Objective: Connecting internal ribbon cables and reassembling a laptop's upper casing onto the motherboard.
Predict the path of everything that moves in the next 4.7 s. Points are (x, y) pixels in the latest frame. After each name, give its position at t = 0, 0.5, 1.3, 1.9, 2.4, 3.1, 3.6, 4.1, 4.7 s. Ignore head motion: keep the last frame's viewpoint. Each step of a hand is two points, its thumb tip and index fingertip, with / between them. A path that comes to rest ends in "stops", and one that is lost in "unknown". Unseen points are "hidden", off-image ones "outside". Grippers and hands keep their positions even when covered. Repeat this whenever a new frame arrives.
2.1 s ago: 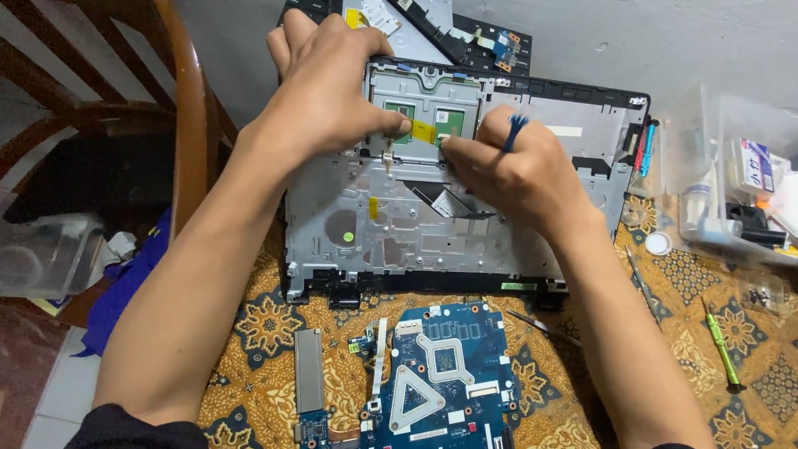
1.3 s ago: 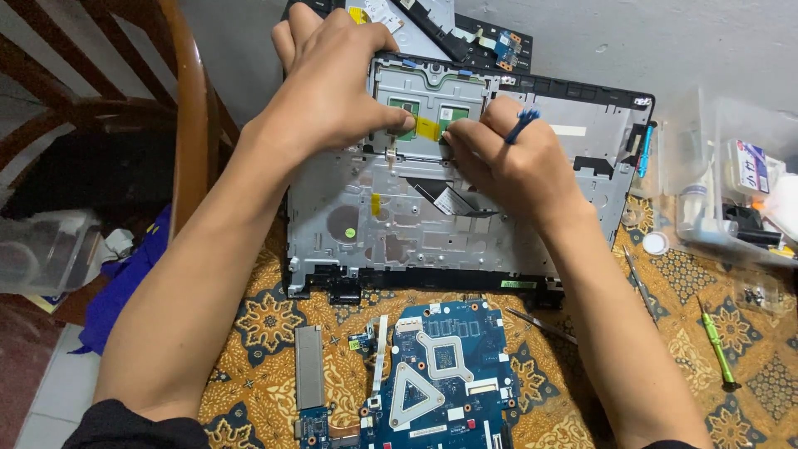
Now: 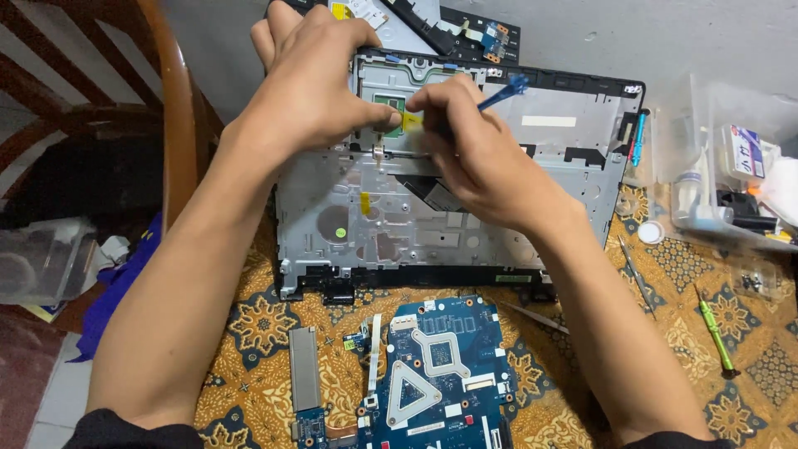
black laptop upper casing with keyboard: (446, 180) (445, 179) (444, 180) (434, 210) stops
blue plastic pry tool: (496, 97) (455, 104) (570, 105) outside (771, 178) hidden hidden hidden hidden
left hand: (401, 120)/(377, 48) (398, 116)/(376, 51) (400, 120)/(375, 50) (397, 119)/(380, 51) (314, 123)/(251, 98) (352, 257)/(312, 275) (451, 421)/(427, 394) (463, 439)/(452, 379) (325, 274)/(280, 244)
right hand: (433, 146)/(415, 107) (421, 120)/(428, 88) (513, 110)/(531, 73) (779, 186)/outside (662, 259)/(677, 257) (500, 396)/(502, 376) (499, 391)/(501, 377) (507, 389)/(501, 373) (574, 289)/(603, 271)

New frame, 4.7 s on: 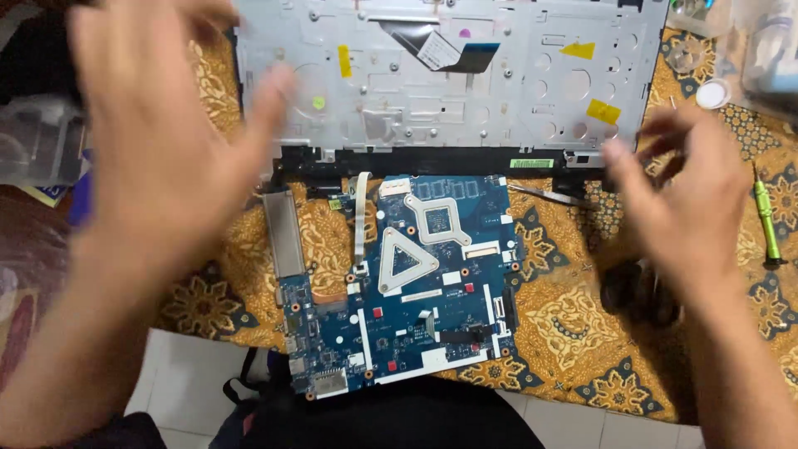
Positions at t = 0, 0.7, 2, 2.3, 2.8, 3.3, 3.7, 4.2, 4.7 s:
black laptop upper casing with keyboard: (446, 69) (448, 44) outside outside outside outside outside (472, 5) (474, 6)
blue laptop motherboard: (407, 284) (407, 284) (407, 284) (407, 284) (407, 285) (400, 253) (404, 245) (409, 258) (409, 258)
right hand: (606, 147)/(648, 122) (651, 68)/(709, 19) (690, 25)/outside (681, 28)/outside (691, 34)/outside (697, 35)/(794, 1) (698, 39)/(790, 1) (699, 42)/(786, 6) (697, 55)/(753, 14)

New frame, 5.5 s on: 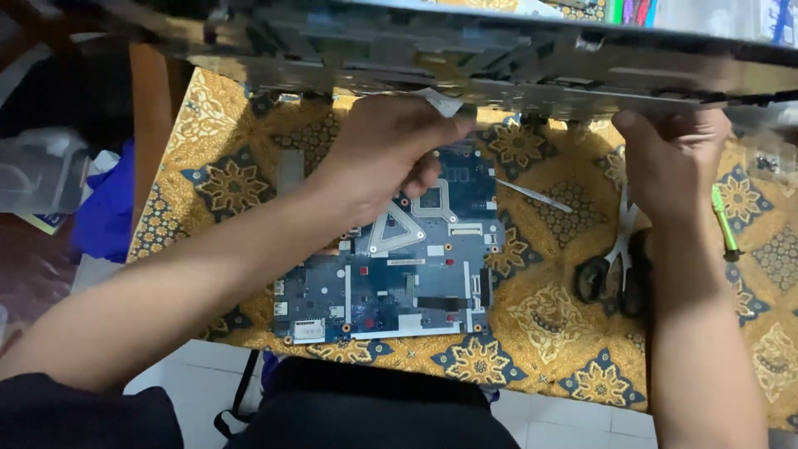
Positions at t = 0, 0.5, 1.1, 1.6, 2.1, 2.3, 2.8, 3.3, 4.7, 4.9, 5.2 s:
black laptop upper casing with keyboard: (455, 62) (456, 159) (463, 174) (457, 181) (453, 143) (462, 77) (457, 45) (447, 36) (462, 120) (460, 122) (459, 147)
left hand: (465, 127)/(456, 144) (332, 218)/(364, 211) (352, 172)/(370, 175) (393, 176)/(400, 183) (442, 189)/(439, 197) (470, 183)/(459, 141) (463, 135)/(468, 140) (266, 112)/(205, 95) (289, 109)/(282, 76) (292, 112)/(283, 82) (289, 131)/(280, 101)
right hand: (619, 109)/(629, 87) (633, 189)/(626, 134) (672, 198)/(630, 144) (646, 201)/(630, 148) (651, 142)/(630, 126) (633, 117)/(649, 102) (631, 105)/(648, 78) (626, 96)/(642, 76) (553, 176)/(561, 174) (538, 153)/(526, 133) (546, 159)/(530, 140)

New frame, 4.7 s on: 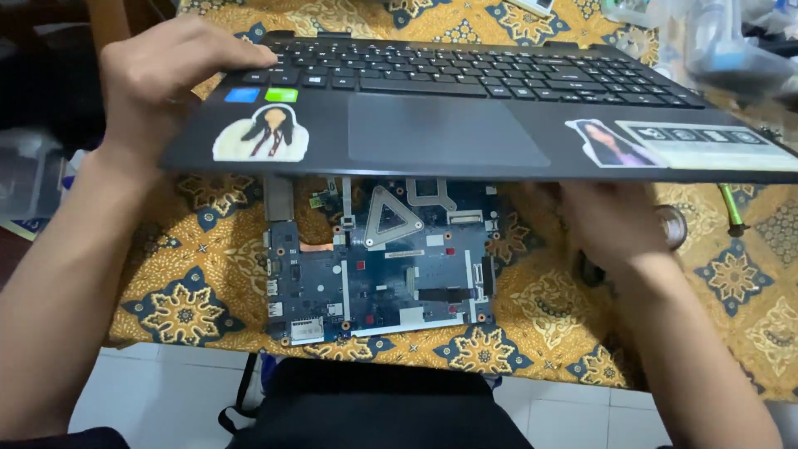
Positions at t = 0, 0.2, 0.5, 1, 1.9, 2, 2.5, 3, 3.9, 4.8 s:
black laptop upper casing with keyboard: (461, 102) (459, 105) (458, 132) (459, 155) (475, 77) (472, 31) outside outside outside outside
left hand: (273, 97)/(264, 60) (277, 100)/(265, 67) (275, 121)/(263, 88) (279, 144)/(270, 116) (271, 61)/(261, 43) (271, 44)/(260, 29) outside outside outside outside/(247, 20)
right hand: (558, 159)/(566, 156) (541, 134)/(528, 114) (549, 141)/(532, 121) (557, 144)/(534, 125) (521, 125)/(516, 130) (514, 105)/(510, 103) outside/(521, 9) outside outside (458, 5)/(465, 8)

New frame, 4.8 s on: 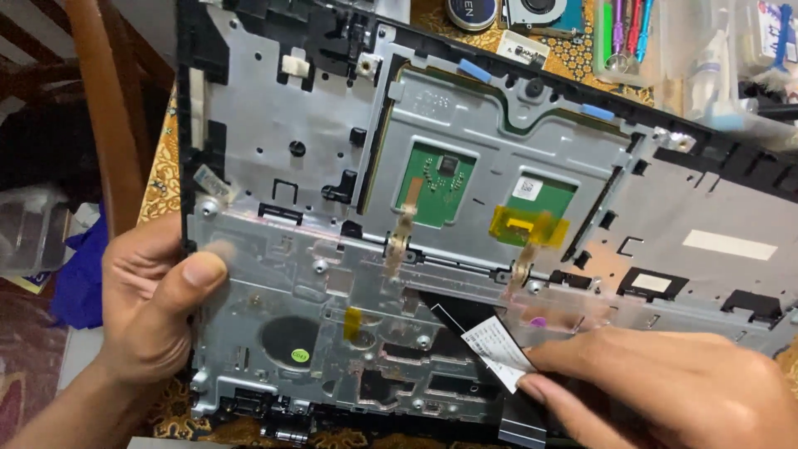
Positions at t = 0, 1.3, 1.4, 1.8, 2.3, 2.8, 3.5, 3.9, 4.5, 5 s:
black laptop upper casing with keyboard: (468, 256) (458, 263) (460, 264) (454, 277) (446, 296) (439, 304) (452, 292) (455, 291) (457, 309) (468, 275)
left hand: (208, 257)/(236, 261) (210, 259)/(236, 265) (211, 253)/(249, 247) (213, 253)/(247, 259) (215, 255)/(256, 244) (218, 252)/(265, 230) (213, 251)/(252, 232) (212, 247)/(250, 239) (213, 255)/(257, 235) (205, 249)/(227, 260)
right hand: (525, 373)/(534, 374) (508, 363)/(518, 351) (508, 363)/(515, 338) (518, 367)/(514, 339) (569, 358)/(530, 334) (530, 410)/(517, 380) (557, 409)/(517, 386) (555, 401)/(513, 361) outside/(489, 386) (708, 352)/(713, 297)

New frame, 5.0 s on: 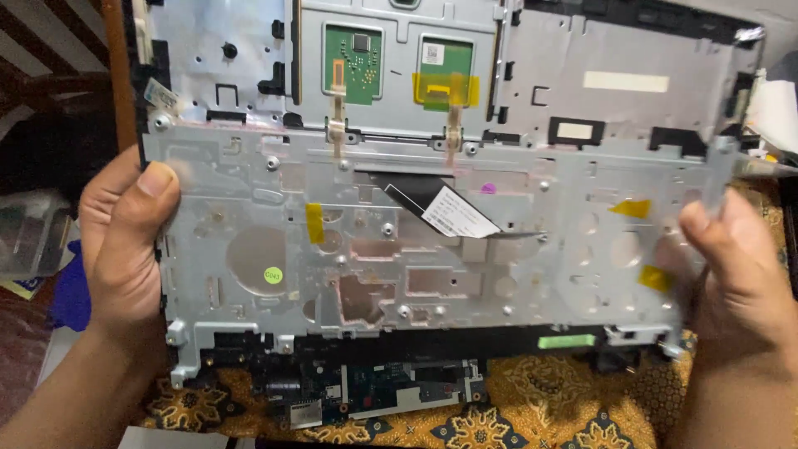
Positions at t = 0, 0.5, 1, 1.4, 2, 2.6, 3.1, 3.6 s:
black laptop upper casing with keyboard: (430, 181) (515, 131) (516, 203) (511, 375) outside outside (490, 355) (478, 166)
left hand: (170, 173)/(195, 193) outside/(57, 86) outside/(37, 300) outside/(168, 391) outside outside (113, 399)/(105, 370) outside
right hand: (679, 212)/(670, 176) outside (782, 255)/outside outside/(787, 313) outside/(755, 389) outside/(727, 403) outside/(789, 289) (796, 250)/outside

